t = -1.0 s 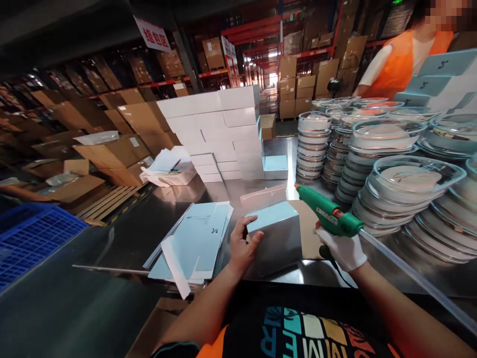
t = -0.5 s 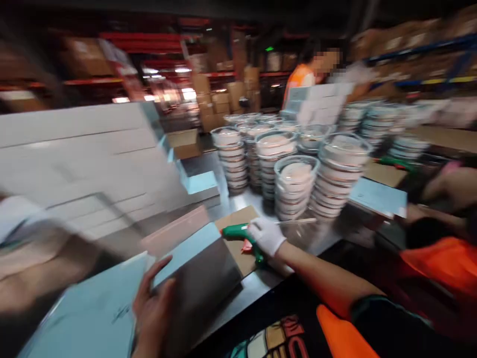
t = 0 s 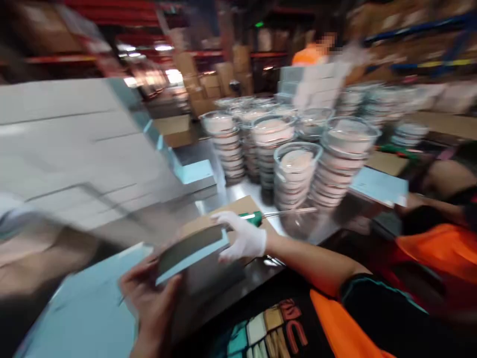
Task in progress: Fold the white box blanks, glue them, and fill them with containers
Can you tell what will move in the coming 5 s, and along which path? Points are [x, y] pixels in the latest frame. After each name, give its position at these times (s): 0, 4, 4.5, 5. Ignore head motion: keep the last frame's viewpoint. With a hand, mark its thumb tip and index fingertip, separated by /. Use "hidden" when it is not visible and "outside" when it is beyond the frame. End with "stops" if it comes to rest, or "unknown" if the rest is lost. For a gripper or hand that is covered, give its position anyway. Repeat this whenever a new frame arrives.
green hot glue gun: [252, 219] [235, 220] hidden hidden
white and light blue box: [195, 271] [189, 165] stops
white and light blue box: hidden [149, 298] [154, 285] [165, 275]
right hand: [212, 265]/[210, 228] [248, 235]/[247, 225] unknown

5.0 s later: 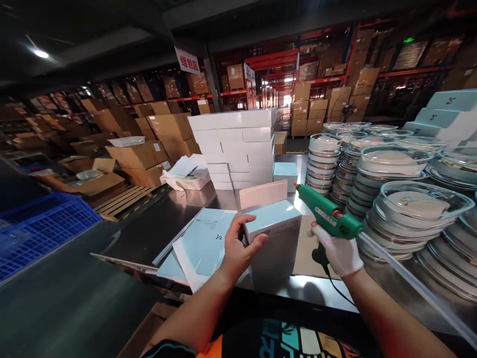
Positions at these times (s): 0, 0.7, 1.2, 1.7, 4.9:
green hot glue gun: hidden [348, 239] [348, 239] [348, 239] [316, 238]
white and light blue box: [271, 241] [283, 251] [282, 252] [246, 179] [271, 245]
oval clear-lidded container: [421, 204] [421, 204] [421, 204] [434, 207] hidden
left hand: [266, 232]/[254, 219] [271, 235]/[262, 223] [273, 245]/[279, 234] [241, 213]/[219, 187] [256, 231]/[254, 222]

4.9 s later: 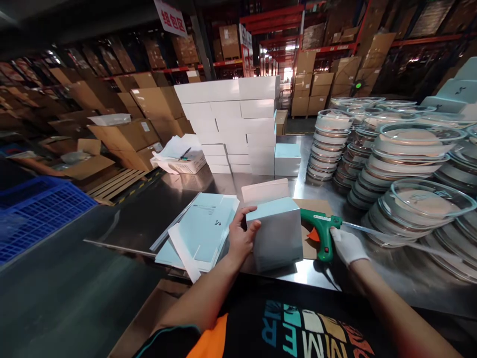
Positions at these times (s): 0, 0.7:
green hot glue gun: [320, 224] [317, 257]
left hand: [259, 218]/[255, 208] [271, 230]/[266, 219]
right hand: [325, 219]/[331, 233] [295, 231]/[291, 222]

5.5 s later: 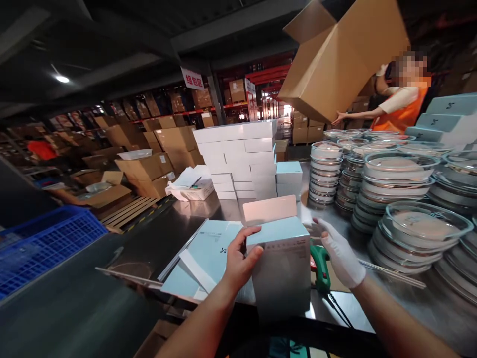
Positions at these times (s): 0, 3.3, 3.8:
white and light blue box: [280, 264] [273, 245] [272, 253]
oval clear-lidded container: [426, 224] [336, 235] [271, 248]
left hand: [260, 245]/[259, 230] [275, 278]/[261, 244] [267, 278]/[253, 246]
right hand: [317, 228]/[309, 222] [336, 205]/[333, 210] [296, 261]/[292, 235]

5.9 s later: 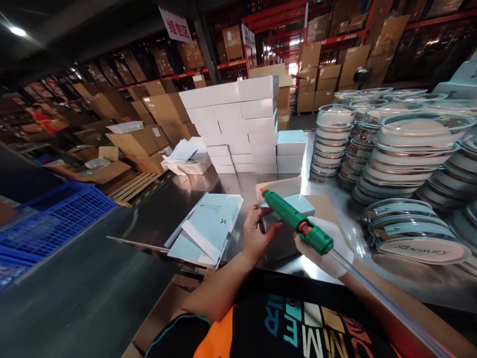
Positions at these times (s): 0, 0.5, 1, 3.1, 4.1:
green hot glue gun: hidden [329, 226] [333, 242] stops
white and light blue box: [287, 221] [278, 227] [282, 229] [293, 127] [293, 127]
white and light blue box: hidden hidden hidden [219, 208] [276, 222]
left hand: [280, 222]/[271, 212] [265, 217]/[261, 208] [270, 226]/[267, 212] [196, 193]/[195, 192] [269, 223]/[241, 193]

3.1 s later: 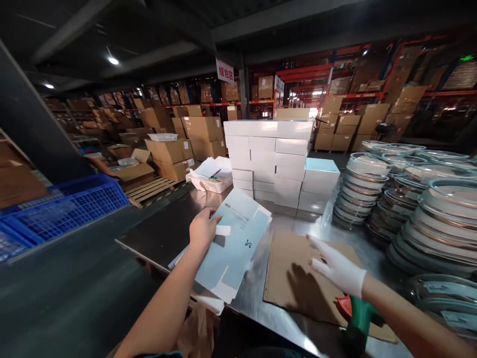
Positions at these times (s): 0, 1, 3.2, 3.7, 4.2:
green hot glue gun: [361, 318] [361, 318] [373, 271] [324, 279] hidden
white and light blue box: [235, 239] [311, 281] [302, 290] [292, 286] [318, 303]
left hand: [216, 218]/[215, 215] [298, 279]/[267, 232] [290, 273]/[276, 248] [273, 258]/[266, 238] [308, 293]/[294, 261]
right hand: [309, 258]/[305, 238] [372, 311]/[325, 241] [359, 281]/[359, 283] [328, 266]/[327, 285] [346, 277]/[332, 245]

